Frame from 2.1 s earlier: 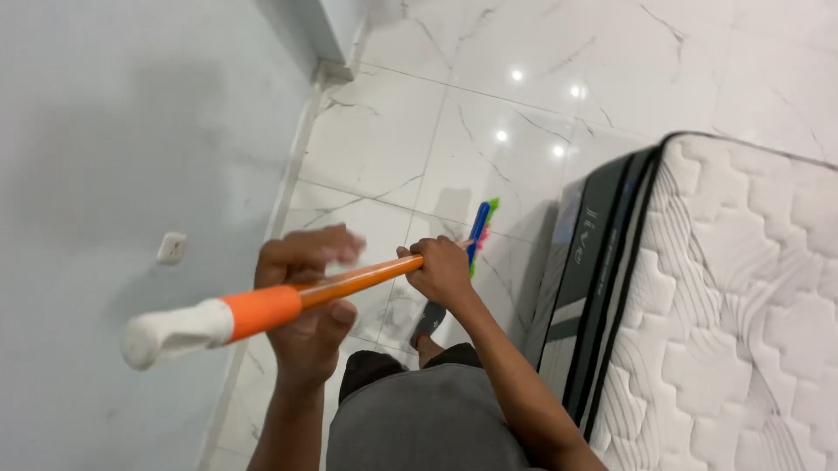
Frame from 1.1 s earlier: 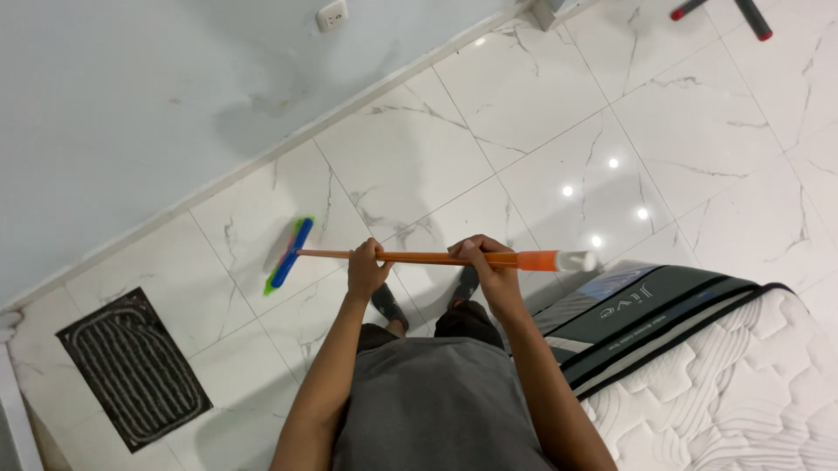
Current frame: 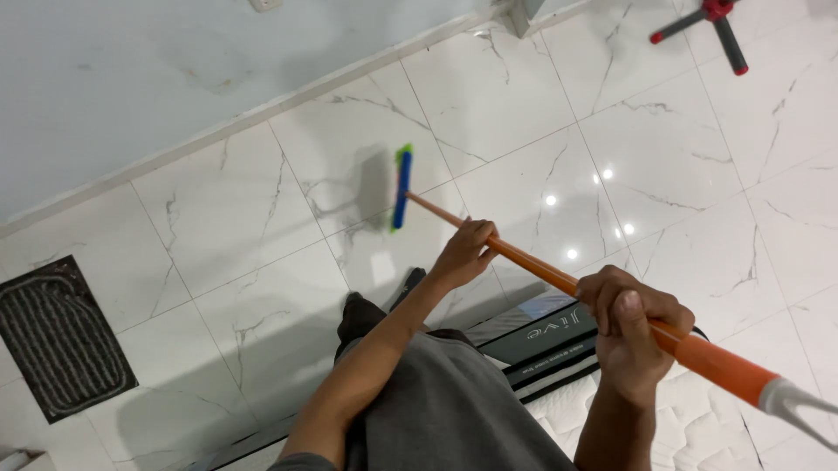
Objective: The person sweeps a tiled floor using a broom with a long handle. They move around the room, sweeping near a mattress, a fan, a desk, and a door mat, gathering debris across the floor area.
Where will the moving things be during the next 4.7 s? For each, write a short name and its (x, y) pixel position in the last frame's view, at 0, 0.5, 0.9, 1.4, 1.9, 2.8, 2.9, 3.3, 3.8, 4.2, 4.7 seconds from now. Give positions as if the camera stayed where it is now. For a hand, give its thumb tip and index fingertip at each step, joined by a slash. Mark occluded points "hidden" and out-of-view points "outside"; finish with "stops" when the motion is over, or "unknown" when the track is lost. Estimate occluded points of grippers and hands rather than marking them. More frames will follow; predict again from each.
orange-handled broom: (504, 249) (364, 243) (409, 168) (286, 178) (355, 99) (420, 17) (456, 9) outside outside outside outside
left hand: (500, 249)/(493, 241) (361, 242)/(354, 234) (431, 183)/(429, 175) (296, 200)/(289, 189) (381, 129)/(380, 113) (422, 72)/(418, 60) (454, 61)/(448, 51) (537, 60)/(535, 48) (539, 3)/outside outside outside
right hand: (630, 290)/(610, 323) (403, 236)/(396, 251) (392, 177)/(403, 199) (318, 147)/(320, 168) (309, 91)/(327, 113) outside outside outside outside outside outside

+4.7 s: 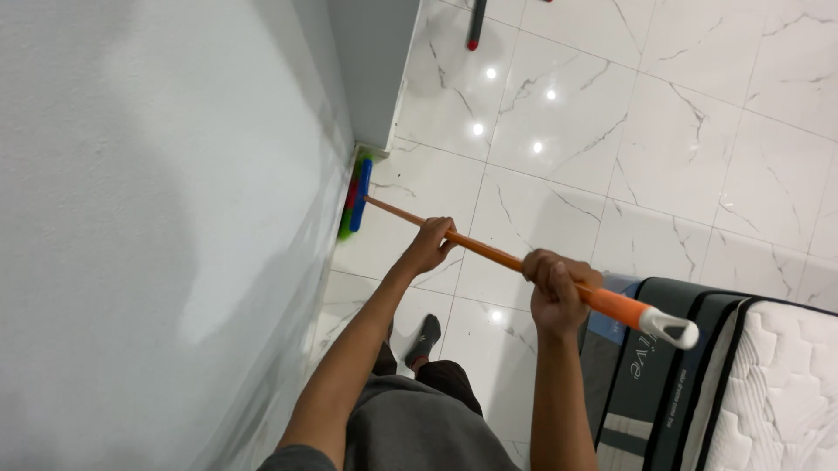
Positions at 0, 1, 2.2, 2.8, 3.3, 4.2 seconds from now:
orange-handled broom: (465, 242) (473, 315) outside (700, 305) (683, 197) (719, 143)
left hand: (458, 242)/(452, 236) (461, 312)/(461, 306) (574, 446)/(571, 435) (532, 254)/(541, 221) (458, 160)/(457, 141) (459, 136)/(460, 120)
right hand: (560, 265)/(559, 296) (582, 371)/(574, 400) outside outside outside/(813, 301) outside

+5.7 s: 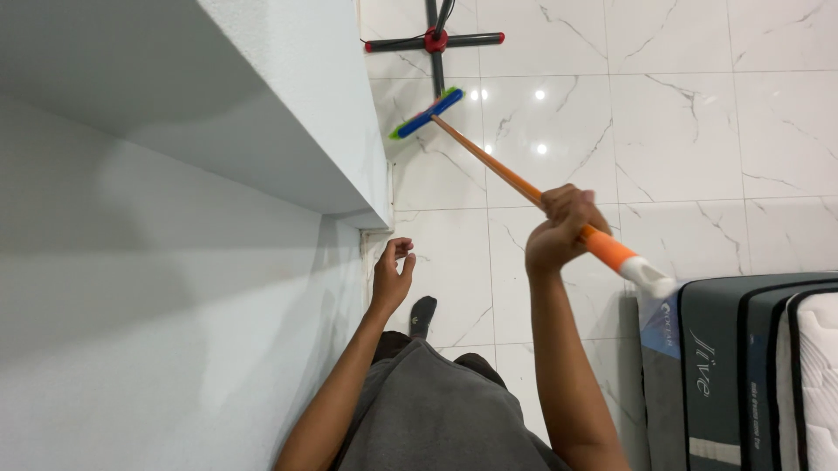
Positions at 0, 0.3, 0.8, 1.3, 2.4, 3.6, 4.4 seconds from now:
orange-handled broom: (504, 173) (511, 213) (558, 220) (497, 189) (630, 302) (666, 373) outside
left hand: (412, 255)/(408, 243) (419, 260)/(416, 248) (432, 270)/(430, 259) (427, 276)/(425, 266) (463, 302)/(462, 293) (498, 331)/(498, 323) outside
right hand: (587, 193)/(567, 227) (576, 217)/(565, 248) (662, 221)/(640, 253) (565, 192)/(552, 224) (804, 378)/(769, 414) outside outside

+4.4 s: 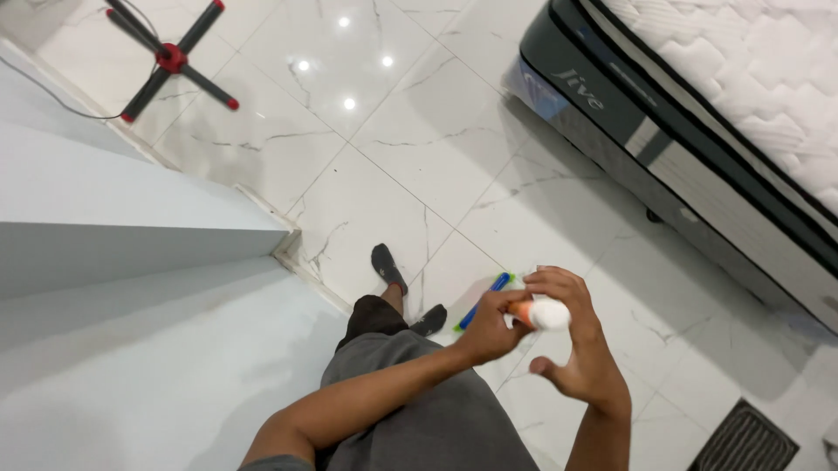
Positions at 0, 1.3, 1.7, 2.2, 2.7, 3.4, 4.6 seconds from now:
orange-handled broom: (520, 310) (402, 160) (450, 210) (407, 105) (334, 129) outside outside
left hand: (544, 326)/(542, 313) (365, 122)/(331, 135) (403, 150)/(390, 164) (378, 52)/(349, 74) (307, 42)/(293, 93) outside outside
right hand: (507, 365)/(523, 301) (406, 175)/(412, 184) (462, 232)/(465, 238) (401, 132)/(417, 145) (340, 179)/(337, 177) outside outside

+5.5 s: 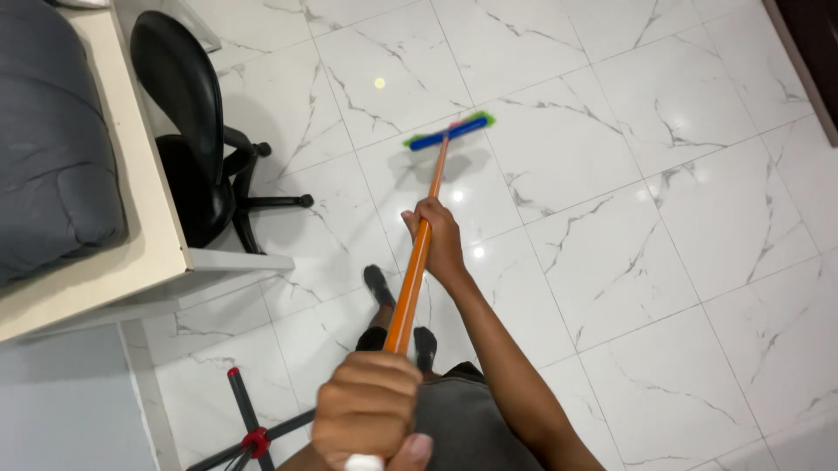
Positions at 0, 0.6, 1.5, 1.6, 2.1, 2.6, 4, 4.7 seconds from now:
orange-handled broom: (423, 238) (414, 147) outside outside outside outside outside outside
left hand: (426, 424)/(379, 448) (369, 65)/(352, 100) outside outside outside outside outside outside
right hand: (405, 213)/(420, 232) (421, 180)/(430, 186) outside outside outside outside outside outside

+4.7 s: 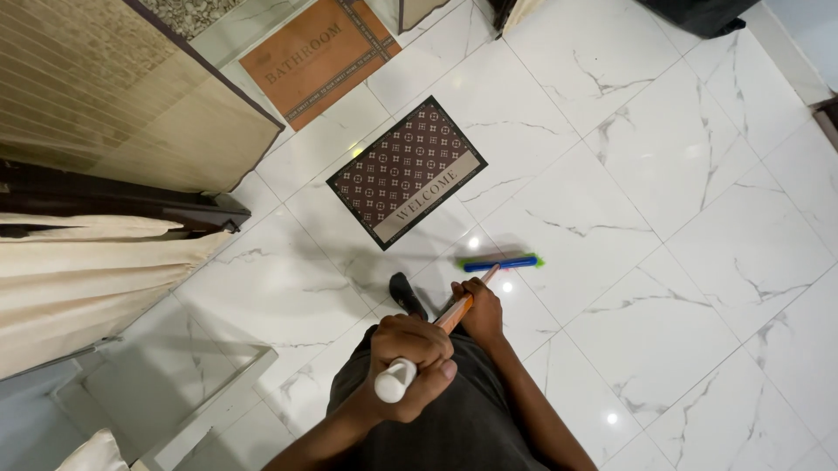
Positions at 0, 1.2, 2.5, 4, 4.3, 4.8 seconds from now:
orange-handled broom: (460, 307) (471, 295) outside outside outside outside
left hand: (449, 364)/(404, 370) (455, 346)/(415, 351) outside outside outside outside
right hand: (455, 283)/(461, 295) (453, 283)/(461, 287) outside outside outside outside

